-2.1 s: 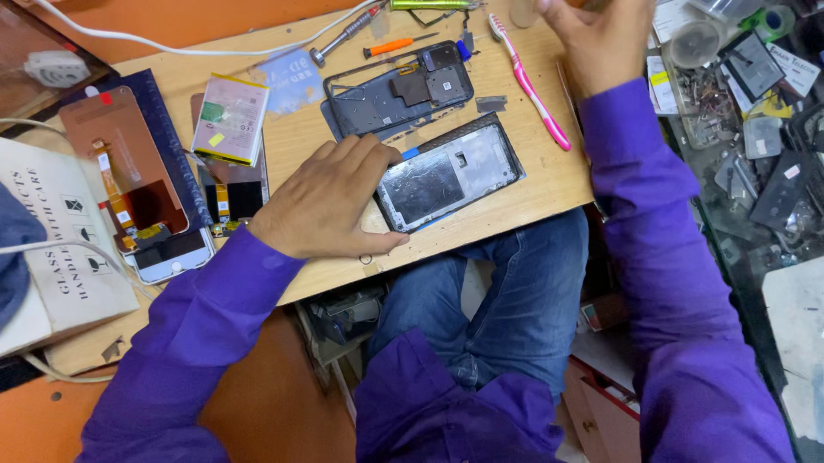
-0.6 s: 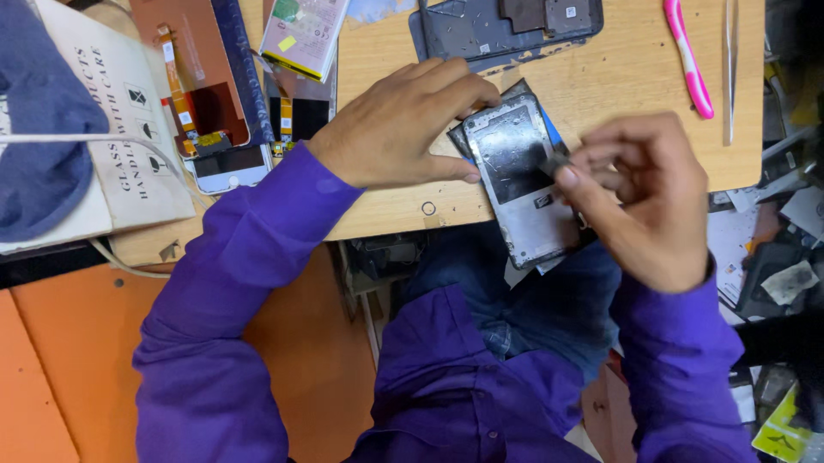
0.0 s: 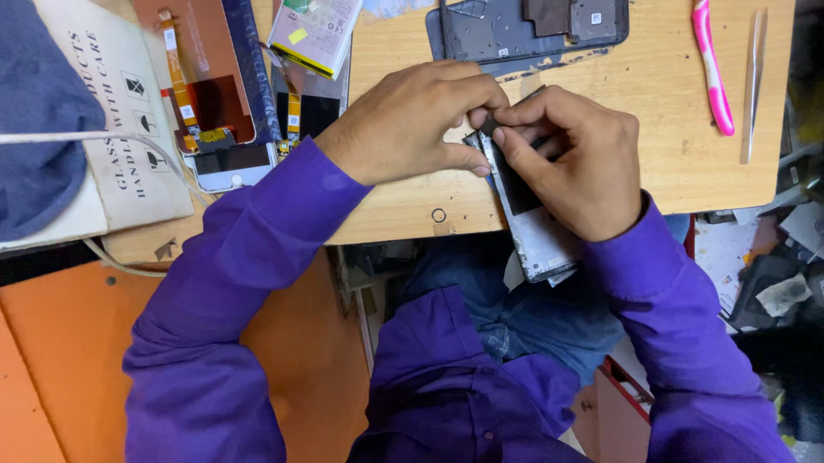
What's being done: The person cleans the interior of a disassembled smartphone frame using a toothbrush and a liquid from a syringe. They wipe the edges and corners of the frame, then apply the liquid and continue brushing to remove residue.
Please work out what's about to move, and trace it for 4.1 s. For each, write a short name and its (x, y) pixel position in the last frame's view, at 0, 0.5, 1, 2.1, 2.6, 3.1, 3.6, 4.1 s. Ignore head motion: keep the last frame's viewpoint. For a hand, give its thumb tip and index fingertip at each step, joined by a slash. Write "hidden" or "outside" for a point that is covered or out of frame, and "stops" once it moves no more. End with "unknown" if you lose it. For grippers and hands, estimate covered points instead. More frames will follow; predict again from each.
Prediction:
smartphone frame: (530, 206) (533, 209) (538, 212) (562, 167) (553, 168) (554, 172) (551, 169) (547, 167)
black and blue LCD package: (482, 154) (487, 166) (497, 189) (550, 117) (535, 119) stops
small dark scraping piece: (491, 125) (487, 128) (490, 135) (593, 77) (586, 78) (575, 86) stops
left hand: (485, 172)/(494, 115) (486, 175)/(491, 114) (489, 171)/(497, 118) (517, 263)/(522, 248) (538, 266)/(547, 229) (544, 263)/(541, 239) (542, 255)/(537, 239) (541, 251)/(538, 234)
right hand: (503, 132)/(511, 119) (498, 135)/(503, 121) (502, 139)/(502, 126) (596, 83)/(614, 73) (595, 82)/(606, 79) (583, 91)/(592, 84) (584, 94)/(593, 82) (578, 92)/(586, 90)

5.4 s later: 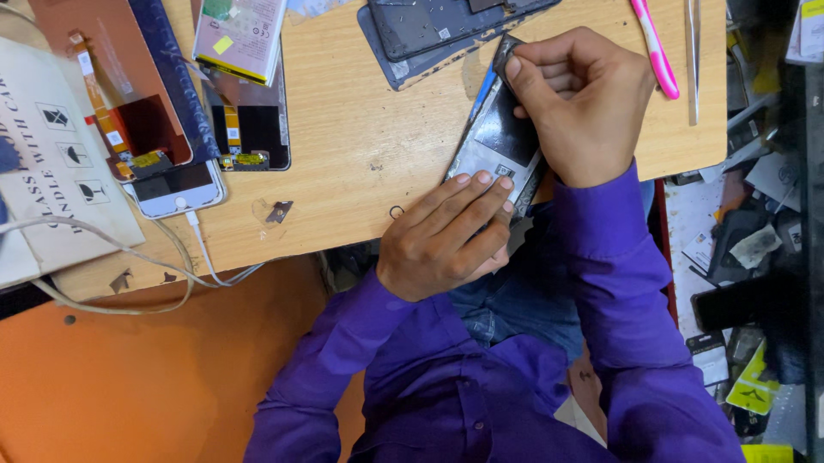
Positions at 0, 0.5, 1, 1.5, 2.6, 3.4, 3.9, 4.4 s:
small dark scraping piece: (507, 55) (518, 58) (513, 67) (511, 66) (507, 74) (502, 78) (490, 99) (477, 117)
left hand: (505, 228)/(502, 209) (507, 228)/(500, 213) (508, 230)/(500, 215) (511, 232)/(499, 217) (510, 232)/(500, 215) (508, 232)/(499, 216) (509, 230)/(500, 218) (512, 233)/(513, 224)
right hand: (515, 59)/(522, 58) (527, 64)/(532, 59) (518, 70)/(525, 61) (516, 69)/(522, 65) (513, 77)/(518, 70) (513, 87)/(517, 77) (498, 99)/(505, 89) (488, 122)/(491, 114)

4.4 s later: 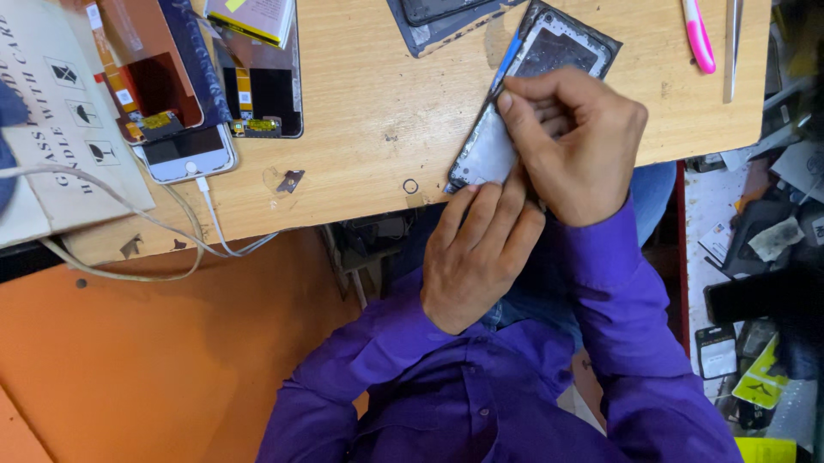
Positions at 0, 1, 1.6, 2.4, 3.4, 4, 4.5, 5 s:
small dark scraping piece: (498, 89) (481, 115) (479, 125) (478, 127) (475, 129) (482, 126) (473, 135) (469, 137)
left hand: (528, 213)/(530, 203) (517, 216)/(517, 206) (517, 214)/(521, 200) (515, 214)/(518, 204) stops
right hand: (509, 94)/(513, 86) (494, 117)/(500, 107) (490, 126)/(495, 117) (487, 128)/(492, 121) (483, 131)/(489, 125) (491, 126)/(496, 122) (480, 138)/(487, 129) (476, 140)/(481, 130)

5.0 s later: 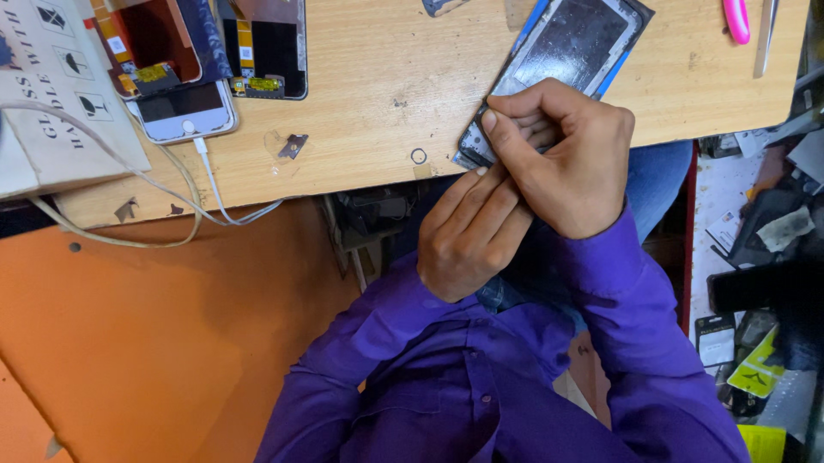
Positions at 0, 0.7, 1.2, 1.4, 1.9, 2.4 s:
smartphone frame: (551, 73) (550, 73) (550, 72) (546, 74) (597, 71) (575, 63)
black and blue LCD package: (613, 71) (613, 71) (613, 71) (613, 71) (656, 61) (634, 52)
small dark scraping piece: (483, 109) (481, 108) (480, 109) (530, 96) (580, 172) (522, 114)
left hand: (523, 198)/(527, 186) (523, 197)/(527, 185) (522, 196)/(525, 187) (535, 193)/(538, 171) (562, 100)/(598, 27) (558, 50)/(586, 20)
right hand: (490, 112)/(496, 102) (490, 111)/(496, 101) (487, 113)/(495, 104) (534, 98)/(543, 88) (587, 178)/(600, 164) (530, 129)/(536, 101)

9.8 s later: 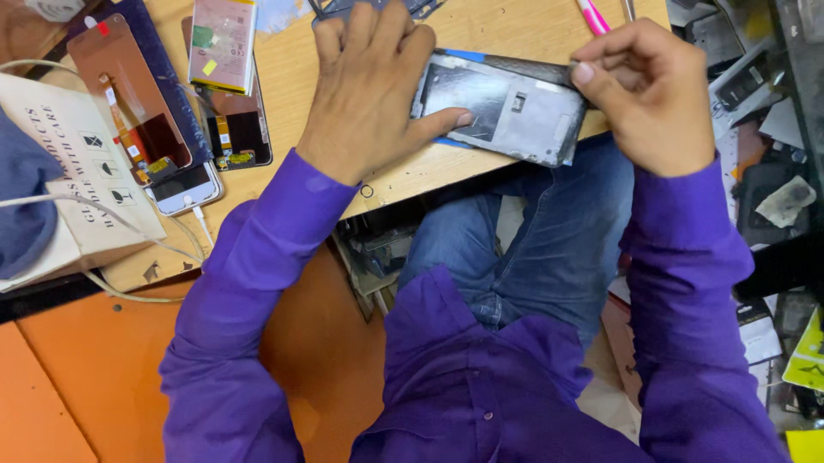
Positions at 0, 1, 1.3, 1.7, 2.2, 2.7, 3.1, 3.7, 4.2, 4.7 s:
smartphone frame: (500, 109) (463, 41) (461, 58) (469, 58) (478, 54) (472, 57) (465, 61) stops
black and blue LCD package: (502, 63) (462, 89) stops
small dark scraping piece: (573, 67) (557, 85) (538, 52) (535, 50) (535, 50) (524, 55) (526, 48) (531, 41) (525, 43) (506, 63)
left hand: (463, 124)/(424, 46) (420, 95)/(396, 55) (420, 106)/(418, 66) (424, 116)/(422, 73) (429, 120)/(427, 75) (428, 117)/(419, 79) stops
right hand: (580, 73)/(585, 62) (564, 93)/(584, 74) (543, 63)/(553, 46) (541, 60)/(549, 51) (542, 51)/(550, 62) (529, 47)/(537, 56) (532, 58)/(539, 62) (531, 56)/(537, 60) (523, 55)/(531, 63) (514, 67)/(521, 74)

